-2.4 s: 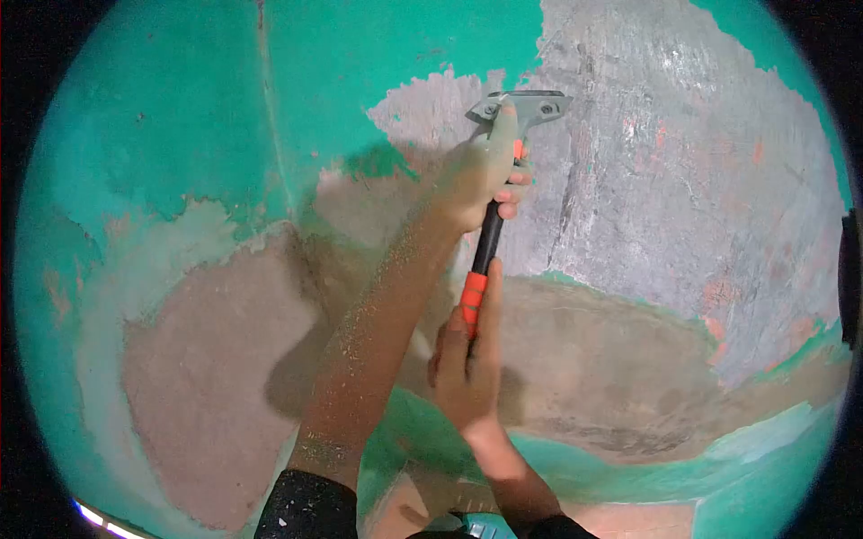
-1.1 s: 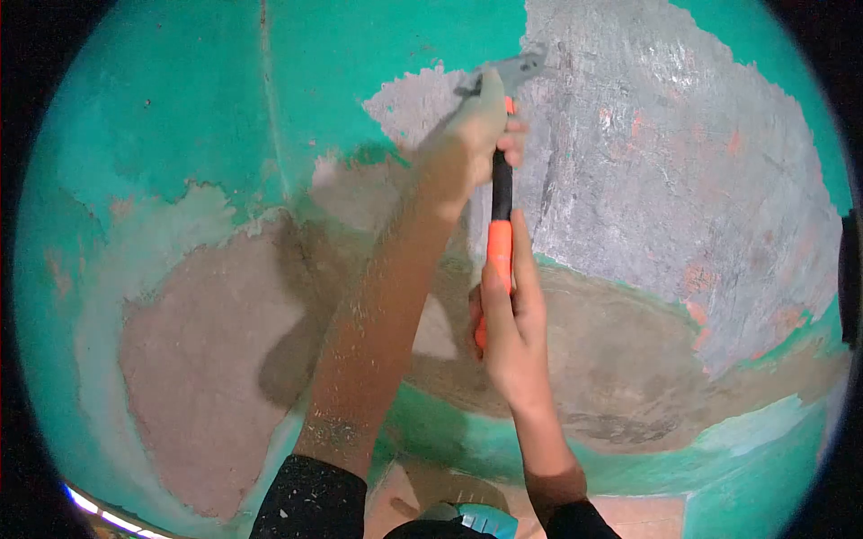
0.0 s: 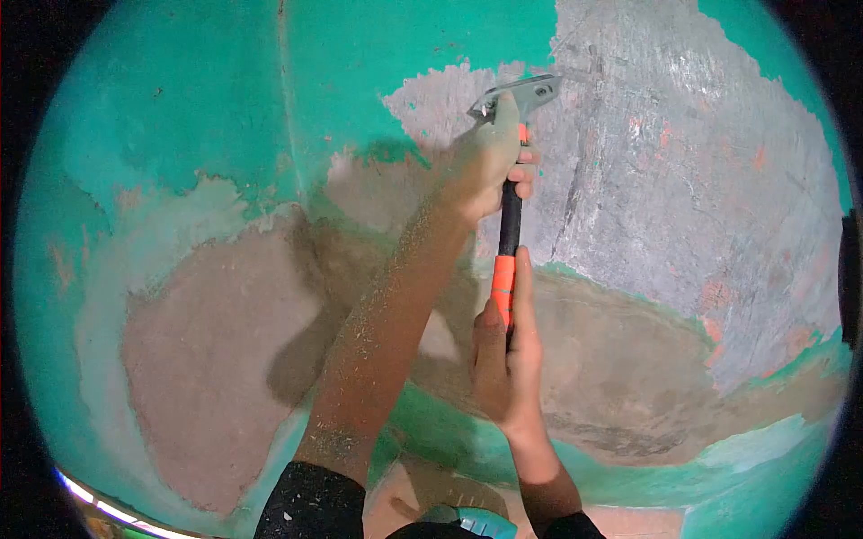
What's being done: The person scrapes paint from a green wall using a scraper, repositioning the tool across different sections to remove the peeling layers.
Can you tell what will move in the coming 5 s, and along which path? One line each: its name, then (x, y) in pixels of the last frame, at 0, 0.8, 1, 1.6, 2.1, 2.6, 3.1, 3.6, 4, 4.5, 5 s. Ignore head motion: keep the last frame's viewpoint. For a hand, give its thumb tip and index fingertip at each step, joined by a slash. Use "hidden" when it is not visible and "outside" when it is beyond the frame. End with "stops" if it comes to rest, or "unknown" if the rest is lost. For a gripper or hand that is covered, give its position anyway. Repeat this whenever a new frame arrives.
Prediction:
paint scraper with orange and black handle: (511, 216) (524, 195) (520, 189) (499, 188) (501, 193) (503, 190) (511, 160) (534, 199) (546, 176) (554, 197) (554, 217)
left hand: (507, 89)/(527, 129) (507, 76)/(534, 110) (505, 70)/(533, 101) (495, 73)/(526, 105) (493, 70)/(525, 99) (489, 56)/(520, 83) unknown
right hand: (492, 300)/(521, 252) (513, 301)/(544, 238) (504, 300)/(540, 228) (473, 299)/(517, 231) (474, 292)/(522, 222) (473, 282)/(523, 216) (492, 267)/(539, 203) (516, 294)/(552, 228) (522, 271)/(564, 216) (528, 284)/(573, 230) (532, 321)/(570, 258)

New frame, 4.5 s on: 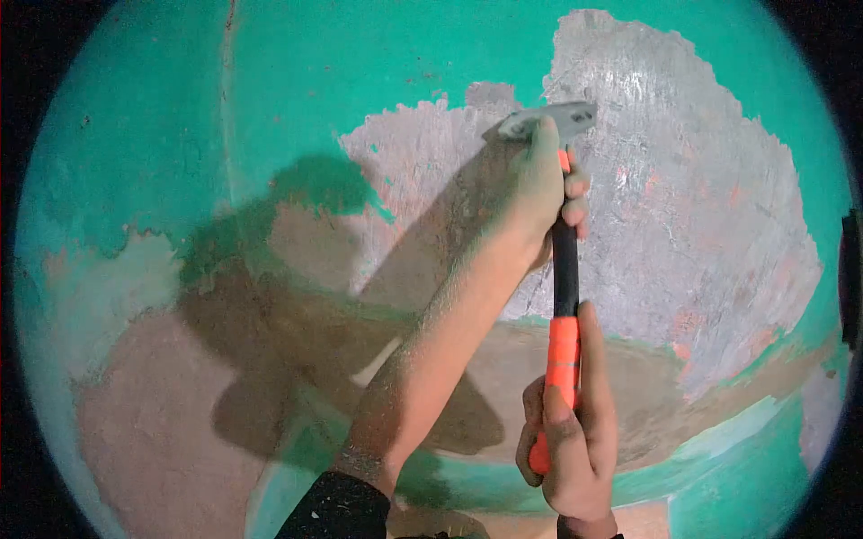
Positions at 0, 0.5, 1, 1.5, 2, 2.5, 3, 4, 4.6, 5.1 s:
paint scraper with orange and black handle: (566, 278) (564, 299) (560, 275) (559, 278) (575, 270) (576, 266) (606, 247) (601, 270) (605, 267) (607, 243)
left hand: (546, 112)/(572, 156) (554, 142)/(577, 184) (554, 129)/(577, 172) (556, 125)/(577, 171) (561, 109)/(584, 147) (556, 115)/(582, 153) (556, 92)/(589, 124) (562, 111)/(590, 143) (579, 110)/(600, 144) (577, 95)/(598, 122)
right hand: (558, 391)/(584, 311) (554, 417)/(580, 340) (549, 395)/(576, 323) (545, 387)/(576, 319) (570, 381)/(594, 304) (567, 386)/(593, 309) (616, 354)/(633, 283) (605, 382)/(622, 304) (607, 377)/(623, 305) (603, 359)/(630, 282)

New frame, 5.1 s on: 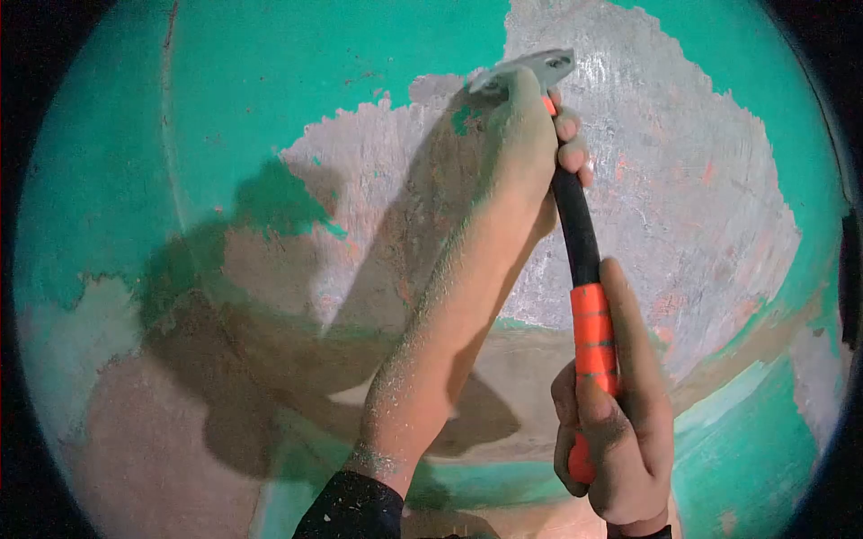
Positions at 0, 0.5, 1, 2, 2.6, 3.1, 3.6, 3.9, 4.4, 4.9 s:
paint scraper with orange and black handle: (581, 247) (587, 266) (582, 268) (575, 267) (590, 211) (594, 210) (618, 213) (620, 192) (615, 124) (619, 107)
left hand: (535, 79)/(560, 108) (534, 90)/(569, 124) (542, 92)/(567, 127) (531, 81)/(566, 120) (534, 48)/(566, 77) (531, 36)/(566, 69) (557, 42)/(581, 66) (544, 21)/(572, 46) (538, 1)/(568, 22) outside/(569, 7)
right hand: (588, 394)/(610, 287) (592, 412)/(613, 302) (585, 408)/(606, 307) (574, 388)/(599, 297) (607, 358)/(611, 260) (621, 346)/(621, 245) (652, 358)/(645, 237) (661, 321)/(652, 205) (682, 286)/(658, 175) (698, 250)/(663, 156)

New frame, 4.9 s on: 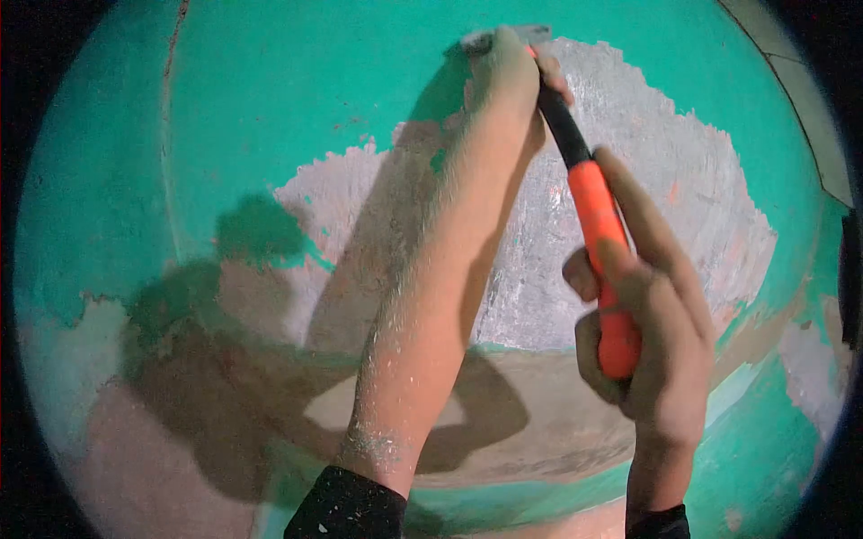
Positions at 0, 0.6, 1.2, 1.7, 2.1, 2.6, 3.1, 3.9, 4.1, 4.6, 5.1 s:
paint scraper with orange and black handle: (573, 148) (521, 284) (497, 282) (535, 295) (547, 280) (538, 249) (552, 268) (572, 247) (588, 240) (577, 231) (567, 229)
left hand: (506, 36)/(534, 53) (490, 123)/(520, 157) (488, 117)/(513, 172) (533, 178)/(485, 153) (523, 162)/(486, 131) (516, 141)/(481, 114) (524, 144)/(483, 113) (487, 101)/(532, 130) (499, 101)/(545, 128) (493, 96)/(539, 122) (492, 85)/(537, 110)
right hand: (630, 267)/(608, 190) (527, 391)/(542, 318) (474, 400)/(516, 339) (540, 407)/(572, 334) (562, 404)/(589, 326) (564, 389)/(589, 310) (587, 390)/(614, 309) (605, 373)/(608, 291) (630, 329)/(604, 265) (609, 298)/(597, 247) (594, 292)/(589, 238)

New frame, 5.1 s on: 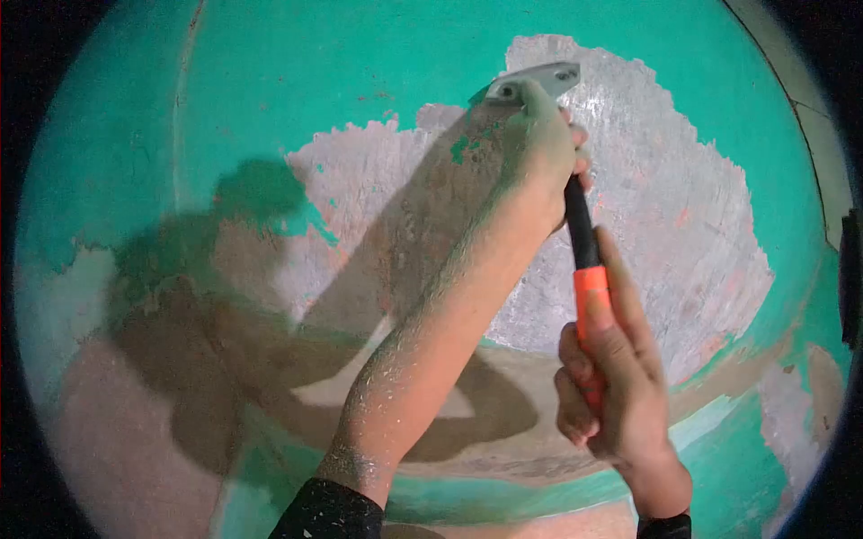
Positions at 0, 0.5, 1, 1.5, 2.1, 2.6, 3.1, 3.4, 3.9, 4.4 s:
paint scraper with orange and black handle: (583, 236) (589, 231) (599, 199) (609, 176) (607, 163) (573, 262) (568, 232) (575, 224) (578, 199) (586, 204)
left hand: (529, 82)/(568, 114) (526, 73)/(568, 102) (548, 71)/(573, 88) (544, 55)/(575, 78) (541, 41)/(568, 62) (534, 112)/(557, 135) (531, 103)/(550, 123) (534, 95)/(551, 115) (542, 73)/(557, 89) (531, 59)/(560, 84)
right hand: (605, 302)/(603, 248) (612, 290)/(610, 236) (628, 274)/(616, 220) (640, 254)/(621, 206) (650, 230)/(622, 190) (595, 326)/(592, 271) (587, 308)/(581, 256) (597, 304)/(588, 249) (613, 275)/(593, 225) (628, 262)/(600, 212)

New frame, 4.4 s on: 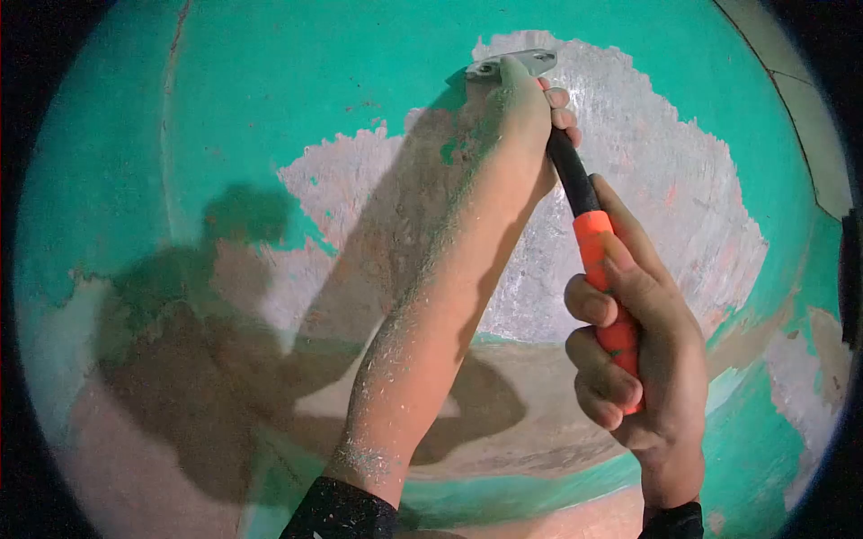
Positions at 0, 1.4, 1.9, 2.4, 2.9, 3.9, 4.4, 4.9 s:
paint scraper with orange and black handle: (578, 190) (526, 287) (527, 269) (524, 292) (532, 288) (550, 237) (555, 255) (554, 207)
left hand: (511, 56)/(541, 78) (482, 133)/(519, 167) (478, 123)/(516, 152) (476, 134)/(515, 166) (484, 136)/(517, 163) (496, 101)/(525, 124) (504, 104)/(527, 126) (496, 82)/(524, 100)
right hand: (625, 238)/(593, 196) (545, 396)/(552, 328) (543, 386)/(555, 315) (539, 408)/(552, 332) (548, 401)/(566, 324) (590, 360)/(579, 285) (597, 366)/(586, 285) (602, 341)/(585, 261)

